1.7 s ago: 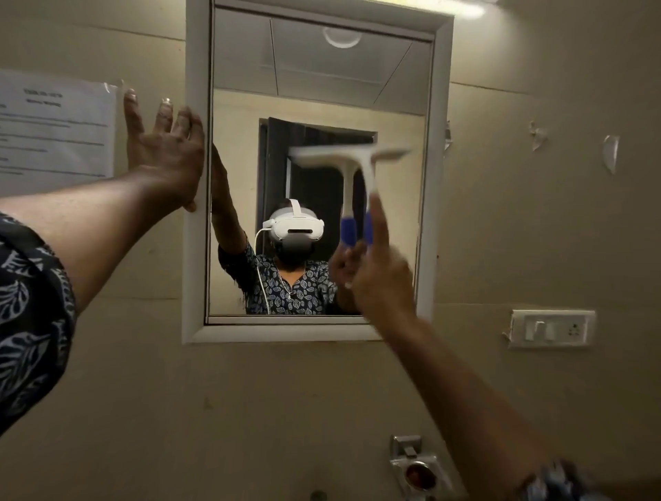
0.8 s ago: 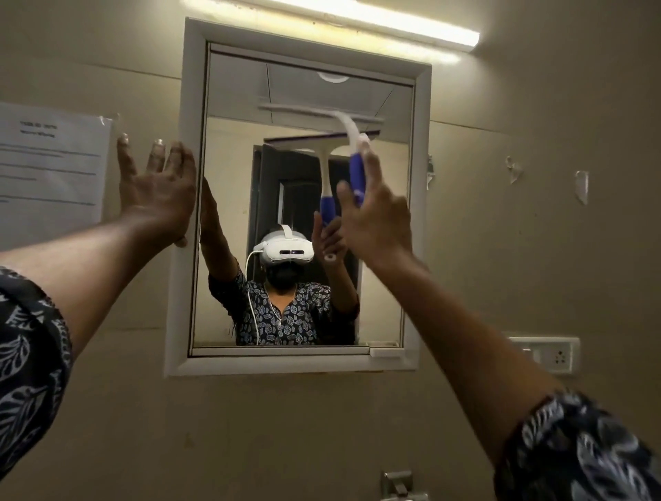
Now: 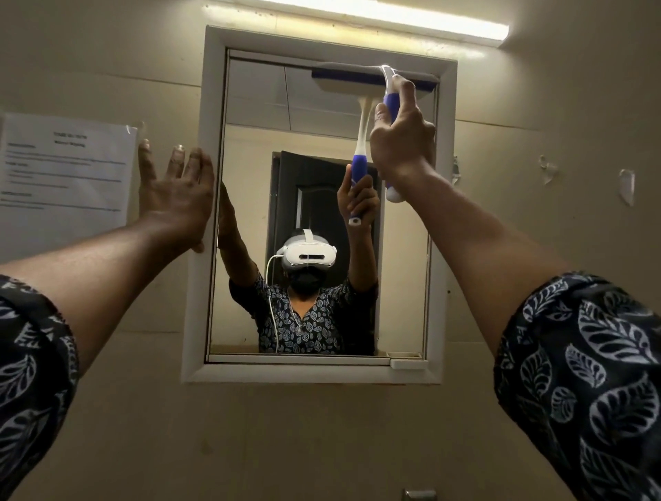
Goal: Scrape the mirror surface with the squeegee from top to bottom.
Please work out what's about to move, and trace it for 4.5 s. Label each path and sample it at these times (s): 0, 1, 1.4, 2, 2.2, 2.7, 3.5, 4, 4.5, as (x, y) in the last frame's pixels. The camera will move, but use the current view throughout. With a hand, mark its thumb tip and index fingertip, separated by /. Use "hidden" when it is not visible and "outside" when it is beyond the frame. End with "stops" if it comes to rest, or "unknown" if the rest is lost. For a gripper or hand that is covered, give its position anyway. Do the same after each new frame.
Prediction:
white squeegee with blue grip: (390, 91) (378, 418) (372, 386) (300, 86) (298, 89) (281, 284) (269, 423) (312, 133) (276, 85)
right hand: (386, 102)/(399, 70) (352, 457)/(375, 418) (353, 421)/(374, 376) (293, 100)/(310, 68) (288, 103)/(308, 71) (265, 317)/(289, 278) (244, 468)/(271, 414) (308, 151)/(328, 119) (267, 98)/(291, 69)

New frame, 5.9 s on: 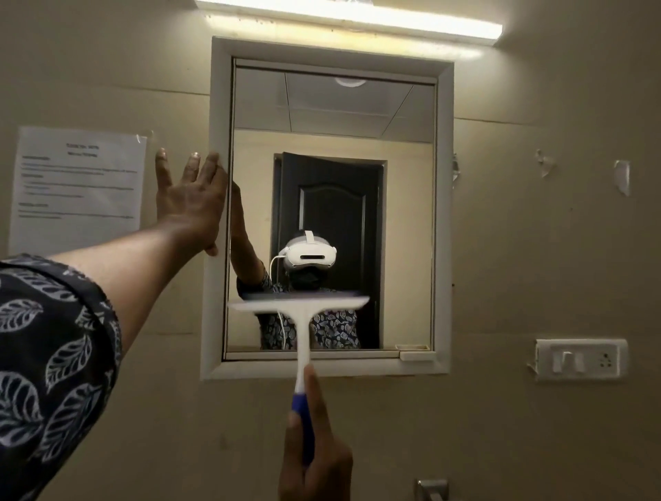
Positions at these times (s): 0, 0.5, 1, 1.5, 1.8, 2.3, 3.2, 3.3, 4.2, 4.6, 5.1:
white squeegee with blue grip: (303, 370) (365, 103) (362, 98) (358, 263) (363, 377) (376, 334) (396, 102) (397, 113) (396, 386) (392, 270) (364, 85)
right hand: (289, 393)/(306, 346) (362, 119)/(379, 90) (357, 113)/(374, 82) (356, 285)/(369, 249) (355, 419)/(370, 373) (368, 362)/(375, 319) (395, 119)/(407, 96) (396, 129)/(409, 106) (397, 427)/(399, 385) (387, 283)/(395, 248) (361, 89)/(370, 59)

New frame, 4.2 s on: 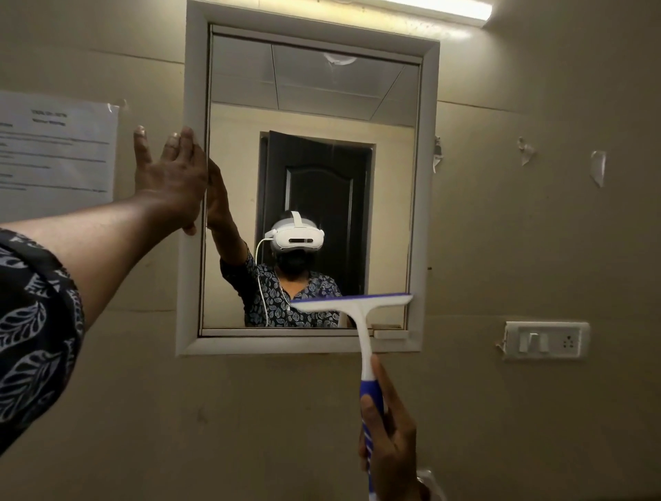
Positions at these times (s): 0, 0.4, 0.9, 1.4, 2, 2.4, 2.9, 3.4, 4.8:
white squeegee with blue grip: (367, 362) (365, 250) (344, 60) (331, 187) (307, 365) (294, 101) (270, 66) (267, 211) (317, 89)
right hand: (365, 400)/(369, 361) (359, 263)/(369, 228) (340, 64)/(351, 32) (325, 213)/(340, 180) (292, 386)/(301, 345) (286, 115)/(306, 84) (264, 78)/(282, 42) (254, 243)/(277, 207) (311, 103)/(332, 73)

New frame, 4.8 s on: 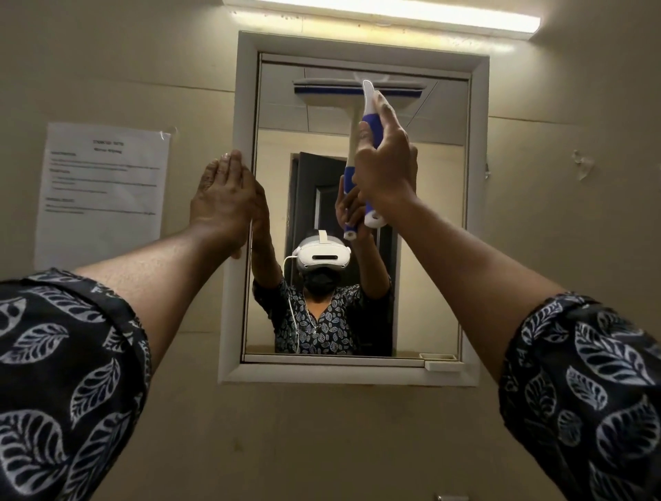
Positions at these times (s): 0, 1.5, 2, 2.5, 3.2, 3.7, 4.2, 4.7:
white squeegee with blue grip: (370, 108) (350, 395) (337, 430) (424, 172) (427, 90) (431, 198) (430, 343) (424, 425)
right hand: (364, 123)/(385, 92) (327, 434)/(355, 385) outside/(306, 474) (418, 190)/(437, 155) (425, 97)/(443, 64) (432, 212)/(445, 179) (429, 382)/(440, 340) (415, 464)/(426, 415)

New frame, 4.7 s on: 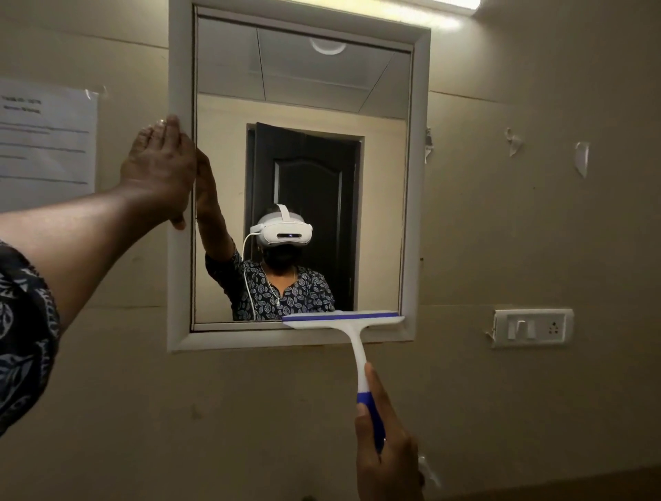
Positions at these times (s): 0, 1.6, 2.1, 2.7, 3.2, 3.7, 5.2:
white squeegee with blue grip: (362, 373) (262, 173) (284, 178) (313, 185) (341, 53) (337, 111) (370, 65)
right hand: (353, 405)/(364, 364) (251, 191)/(272, 156) unknown

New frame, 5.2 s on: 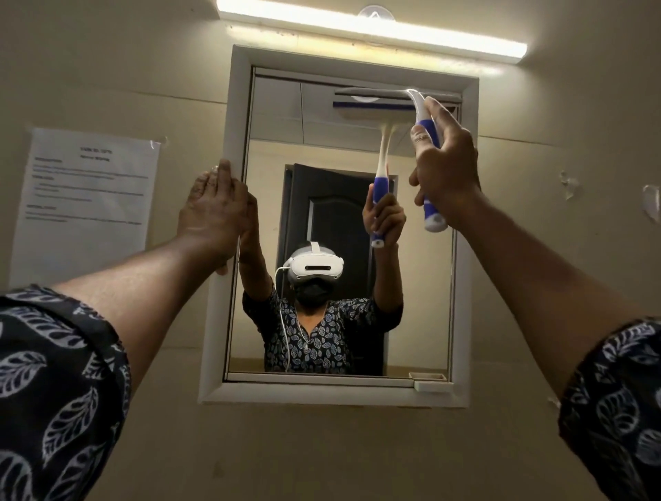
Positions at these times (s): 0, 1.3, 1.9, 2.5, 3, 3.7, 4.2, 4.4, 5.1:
white squeegee with blue grip: (422, 115) (417, 384) (419, 353) (340, 96) (328, 157) (300, 420) (343, 297) (381, 140) (391, 196)
right hand: (419, 123)/(434, 94) (406, 419)/(421, 372) (409, 361)/(414, 313) (332, 99)/(351, 71) (321, 167)/(340, 133) (272, 465)/(305, 409) (331, 319)/(341, 274) (377, 154)/(395, 122) (387, 217)/(402, 181)

